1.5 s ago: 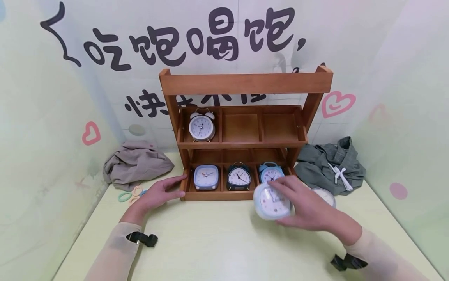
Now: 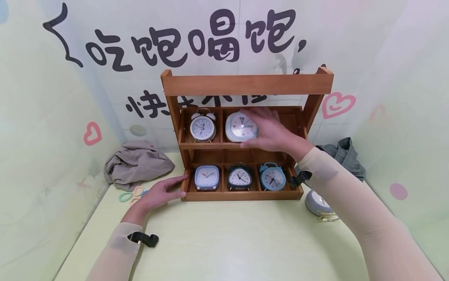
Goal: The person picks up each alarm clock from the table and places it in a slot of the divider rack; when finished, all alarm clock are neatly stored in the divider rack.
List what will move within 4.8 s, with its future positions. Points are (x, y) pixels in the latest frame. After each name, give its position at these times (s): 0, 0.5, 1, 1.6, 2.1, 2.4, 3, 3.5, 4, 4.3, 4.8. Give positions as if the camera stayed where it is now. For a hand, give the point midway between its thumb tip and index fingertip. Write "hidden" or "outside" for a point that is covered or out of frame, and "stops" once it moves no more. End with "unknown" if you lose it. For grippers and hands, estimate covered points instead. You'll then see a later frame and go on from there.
round grey alarm clock with gold stand: (319, 204) (319, 204) (319, 204) (319, 204) (319, 204) (320, 203) (322, 204) (321, 205) (319, 187) (313, 167) (297, 137)
right hand: (240, 126) (240, 130) (241, 132) (289, 155) (315, 184) (317, 196) (320, 203) (318, 203) (318, 186) (313, 168) (295, 135)

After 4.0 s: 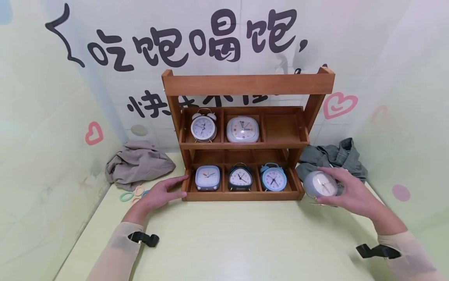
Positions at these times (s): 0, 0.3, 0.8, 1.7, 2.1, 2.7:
round grey alarm clock with gold stand: (320, 187) (314, 167) (298, 136) (282, 123) stops
right hand: (320, 186) (314, 168) (296, 135) (279, 119) (277, 120) (275, 120)

